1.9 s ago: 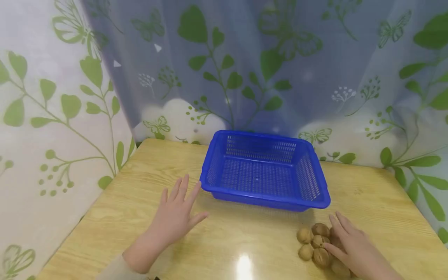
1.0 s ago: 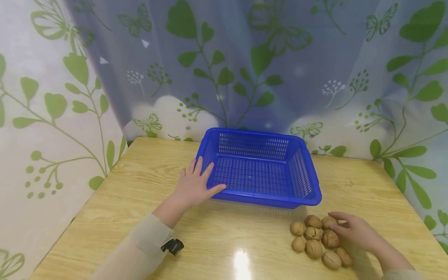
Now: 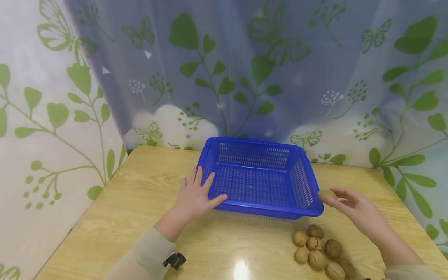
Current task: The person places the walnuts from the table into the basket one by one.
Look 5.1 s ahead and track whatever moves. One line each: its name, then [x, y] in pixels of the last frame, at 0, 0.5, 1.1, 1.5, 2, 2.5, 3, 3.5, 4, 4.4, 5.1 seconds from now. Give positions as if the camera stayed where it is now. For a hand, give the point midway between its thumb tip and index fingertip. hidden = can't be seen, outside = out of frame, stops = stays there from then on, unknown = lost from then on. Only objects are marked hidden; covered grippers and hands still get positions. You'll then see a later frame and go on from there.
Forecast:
light brown walnut: [326, 196] [295, 165] [253, 150] [234, 155] [221, 162] stops
dark brown walnut: [333, 249] [333, 249] [333, 249] [333, 249] [333, 249] [333, 249] [333, 249] [333, 249] [335, 246] [341, 236] [334, 204]
right hand: [323, 190] [293, 162] [252, 149] [236, 154] [238, 149] [274, 151] [322, 190] [332, 230] [327, 237] [333, 228] [328, 197]

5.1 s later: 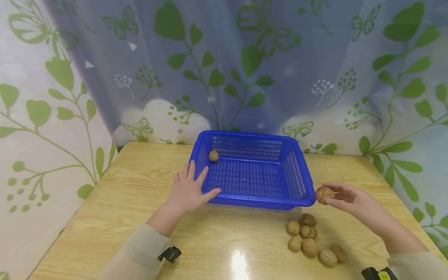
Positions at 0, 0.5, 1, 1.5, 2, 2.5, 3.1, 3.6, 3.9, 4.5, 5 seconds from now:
dark brown walnut: [324, 194] [294, 174] [261, 146] [238, 150] [219, 163] stops
small oval walnut: [339, 253] [339, 253] [339, 253] [339, 253] [339, 253] [339, 253] [339, 253] [339, 253] [339, 253] [340, 253] [341, 244]
right hand: [319, 187] [291, 169] [259, 143] [236, 148] [247, 142] [279, 150] [299, 170] [316, 186] [326, 203] [331, 239] [332, 234]

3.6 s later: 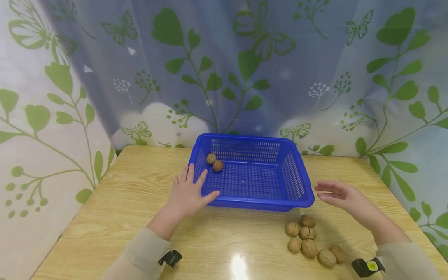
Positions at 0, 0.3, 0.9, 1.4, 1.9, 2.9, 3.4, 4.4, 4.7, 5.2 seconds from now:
small oval walnut: [338, 254] [338, 254] [339, 253] [340, 244] [335, 209] [268, 160] [245, 147] [230, 160] stops
right hand: [314, 187] [324, 204] [329, 240] [330, 234] [328, 202] [264, 157] [242, 146] [253, 140] [279, 153] [312, 177]

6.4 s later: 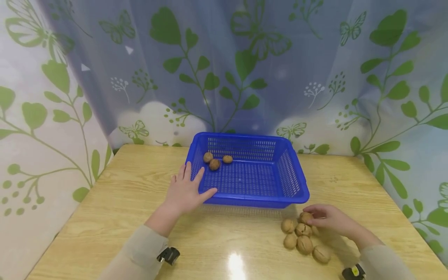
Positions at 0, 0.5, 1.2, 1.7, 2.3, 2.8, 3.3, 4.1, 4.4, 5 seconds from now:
round brown walnut: [306, 218] [319, 207] [322, 186] [290, 167] [250, 143] [238, 148] [245, 156] stops
right hand: [301, 211] [314, 200] [317, 180] [287, 166] [250, 145] [239, 151] [241, 146] [287, 155] [297, 162] [307, 192]

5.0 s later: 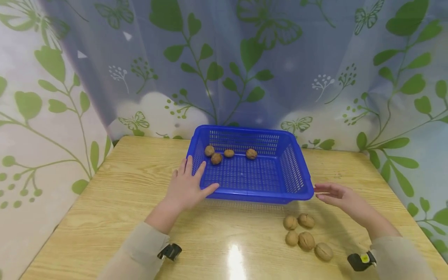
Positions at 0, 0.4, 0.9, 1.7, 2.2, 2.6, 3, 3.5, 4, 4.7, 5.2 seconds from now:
cracked walnut: [306, 221] [306, 221] [306, 221] [316, 218] [321, 204] [313, 194] [298, 182] [279, 158] [271, 141] [271, 143] [251, 178]
right hand: [311, 189] [307, 208] [302, 213] [310, 211] [315, 198] [306, 189] [293, 177] [275, 155] [269, 139] [267, 144] [270, 140]

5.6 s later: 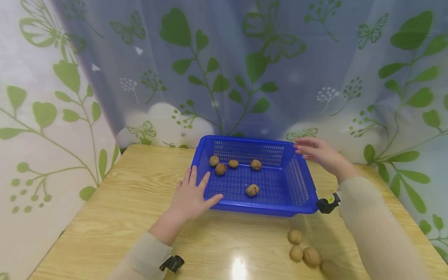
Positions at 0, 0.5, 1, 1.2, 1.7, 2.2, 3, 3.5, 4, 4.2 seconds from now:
large pale walnut: [331, 269] [331, 269] [331, 269] [331, 269] [331, 269] [330, 268] [334, 244] [335, 230] [315, 205] [308, 196]
right hand: [293, 145] [314, 180] [319, 213] [321, 223] [320, 248] [320, 258] [326, 235] [327, 221] [310, 199] [302, 190]

